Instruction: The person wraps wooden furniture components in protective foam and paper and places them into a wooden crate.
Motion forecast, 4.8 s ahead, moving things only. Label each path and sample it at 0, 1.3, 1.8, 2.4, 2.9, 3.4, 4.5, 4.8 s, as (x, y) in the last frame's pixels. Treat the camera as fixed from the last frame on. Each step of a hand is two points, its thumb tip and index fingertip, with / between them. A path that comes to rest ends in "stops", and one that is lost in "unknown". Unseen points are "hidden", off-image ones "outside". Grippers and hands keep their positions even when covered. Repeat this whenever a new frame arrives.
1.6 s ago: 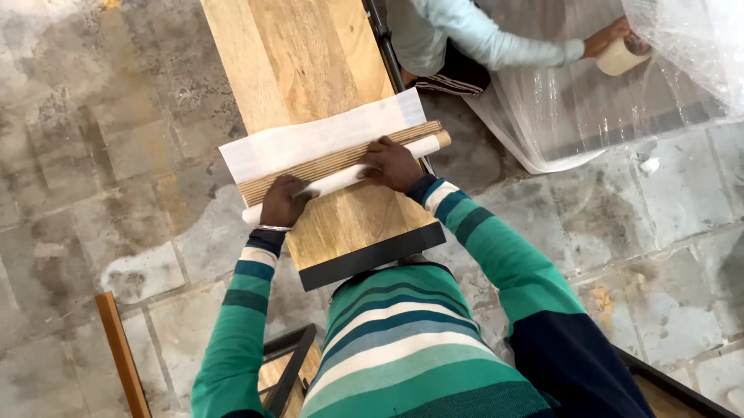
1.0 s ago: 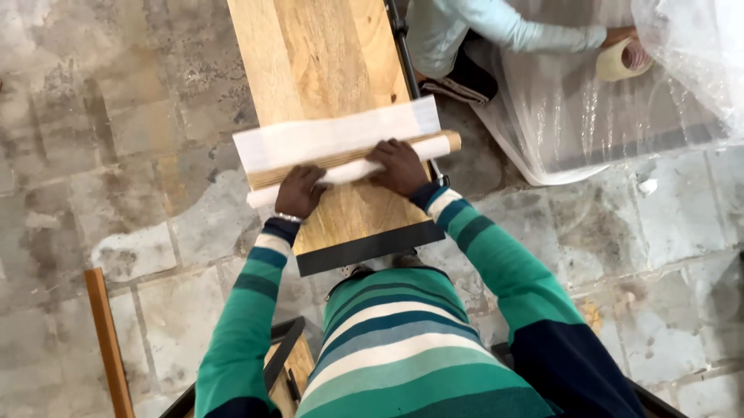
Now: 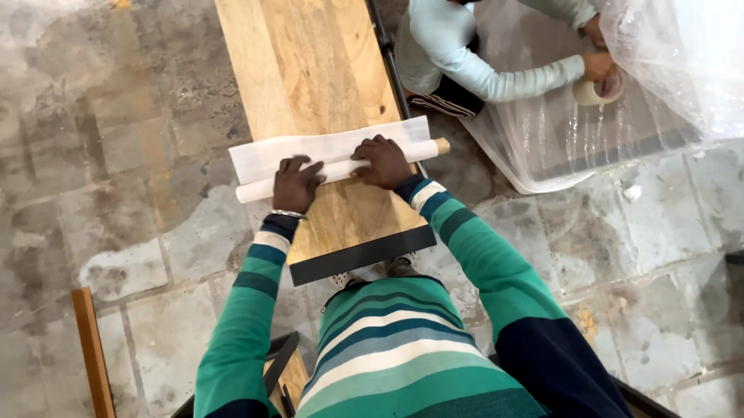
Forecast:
white foam and corrugated paper roll: (342, 170) (343, 167) (342, 159) (347, 173) (365, 237) (375, 299) (417, 371) (451, 385)
left hand: (324, 180)/(322, 168) (330, 176)/(320, 162) (329, 172)/(324, 154) (337, 184)/(327, 161) (358, 254)/(345, 242) (386, 316)/(372, 307) (434, 385)/(423, 376) (463, 379)/(459, 368)
right hand: (354, 177)/(356, 159) (354, 175)/(352, 155) (348, 161)/(350, 146) (354, 176)/(354, 162) (384, 249)/(374, 228) (393, 292)/(379, 287) (442, 342)/(390, 311) (452, 357)/(408, 319)

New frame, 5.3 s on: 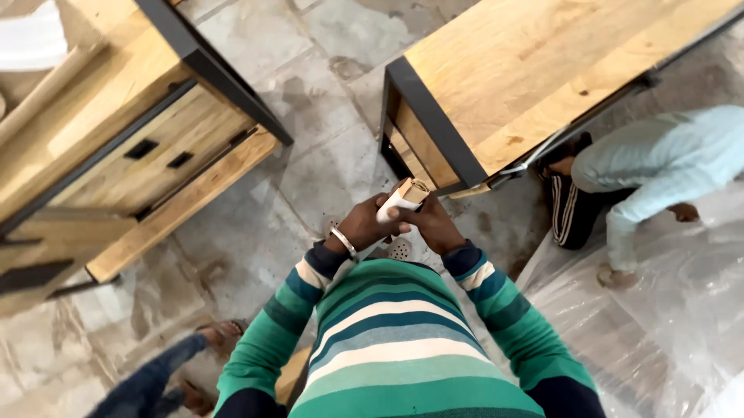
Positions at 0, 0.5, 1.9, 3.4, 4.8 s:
white foam and corrugated paper roll: (393, 211) (405, 246) (302, 272) (193, 127) (190, 175)
left hand: (406, 225)/(398, 200) (423, 255)/(414, 242) (318, 250)/(331, 272) (165, 152)/(141, 165) (166, 192)/(133, 183)
right hand: (392, 212)/(394, 195) (411, 231)/(421, 220) (311, 227)/(337, 221) (182, 140)/(175, 140) (180, 187)/(180, 180)

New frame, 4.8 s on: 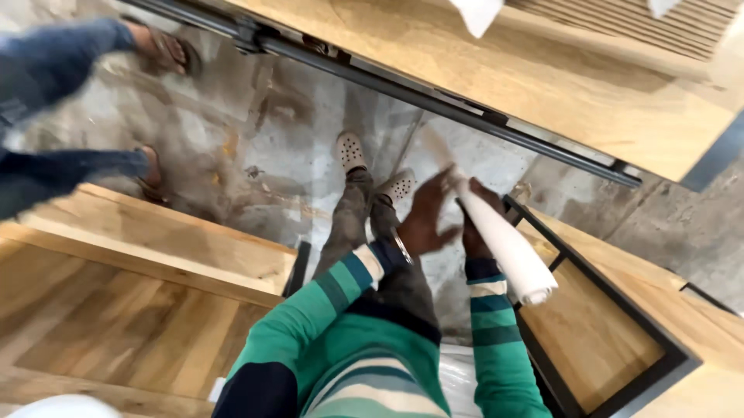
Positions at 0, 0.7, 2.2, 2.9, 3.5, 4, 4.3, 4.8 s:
white foam and corrugated paper roll: (488, 221) (466, 198) (506, 159) (492, 188) (535, 171) (537, 179) (539, 175) (533, 169)
left hand: (461, 221)/(455, 181) (429, 118)/(441, 118) (433, 122)/(433, 115) (432, 108)/(438, 99) (448, 104)/(448, 92) (457, 117)/(446, 100) (456, 119)/(455, 98) (448, 116)/(447, 106)
right hand: (461, 205)/(464, 191) (449, 176)/(453, 173) (465, 135)/(472, 122) (477, 150)/(486, 137) (486, 149)/(495, 138) (516, 161)/(516, 144) (498, 153)/(508, 140) (489, 148)/(495, 139)

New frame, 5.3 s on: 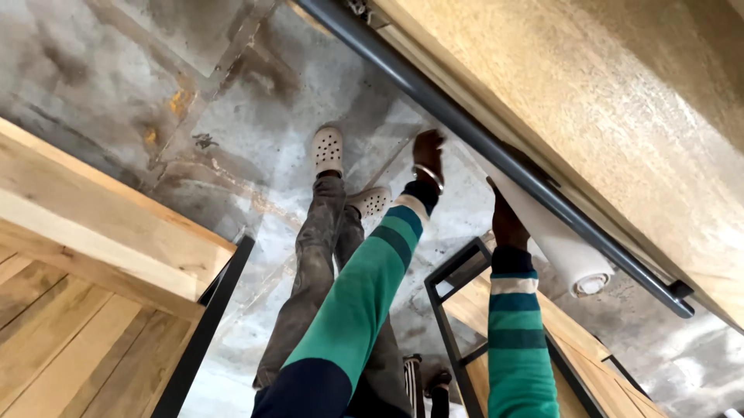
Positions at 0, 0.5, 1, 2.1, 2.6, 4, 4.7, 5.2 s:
white foam and corrugated paper roll: (539, 226) (542, 244) (516, 243) (542, 249) (556, 259) hidden hidden hidden
left hand: (429, 131)/(439, 121) (448, 120)/(451, 108) (480, 197)/(475, 162) (542, 249)/(576, 235) (558, 266)/(583, 247) (637, 284)/(665, 268) (610, 260)/(638, 253) (560, 221)/(580, 202)
right hand: (490, 183)/(503, 174) (532, 207)/(527, 184) (488, 191)/(509, 175) (508, 243)/(537, 229) (544, 259)/(559, 253) (572, 239)/(575, 240) (519, 228)/(539, 244) (539, 220)/(542, 242)

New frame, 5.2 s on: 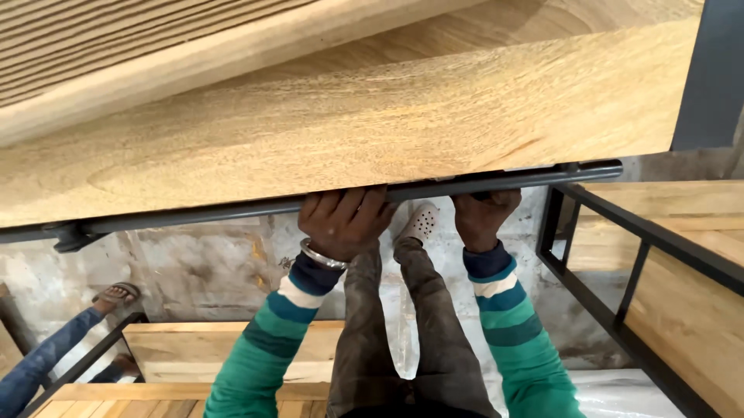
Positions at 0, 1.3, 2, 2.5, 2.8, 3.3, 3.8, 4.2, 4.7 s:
white foam and corrugated paper roll: hidden hidden hidden hidden hidden hidden hidden (324, 201) (304, 194)
left hand: (394, 195)/(382, 178) (391, 193)/(377, 172) (372, 194)/(367, 198) (373, 204)/(372, 193) (370, 209)/(366, 197) (352, 228)/(372, 208) (362, 222)/(389, 206) (375, 205)/(400, 200) (370, 203)/(402, 190)
right hand: (451, 177)/(470, 191) (416, 182)/(430, 164) (409, 180)/(420, 187) (414, 180)/(420, 168) (389, 156)/(406, 141) (403, 129)/(416, 120) (393, 174)/(401, 166) (384, 206)/(388, 200) (368, 172)/(369, 172)

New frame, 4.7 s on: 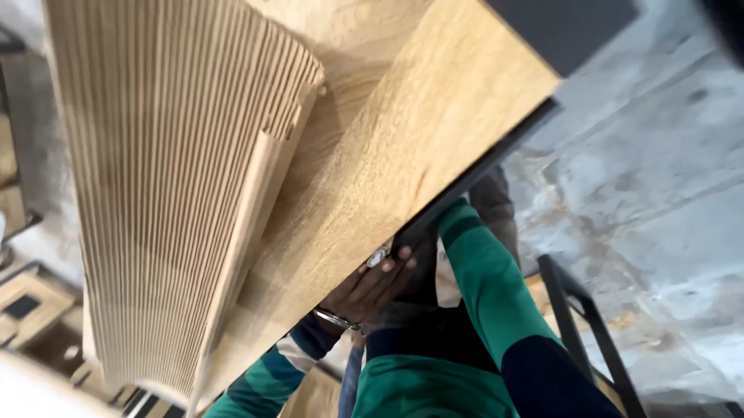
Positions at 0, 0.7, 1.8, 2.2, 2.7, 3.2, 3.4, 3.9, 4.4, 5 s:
left hand: (390, 279)/(407, 253) (427, 303)/(417, 289) outside outside outside outside outside outside outside outside
right hand: (432, 176)/(435, 172) (579, 200)/(573, 198) (470, 342)/(470, 334) outside outside outside outside outside outside outside

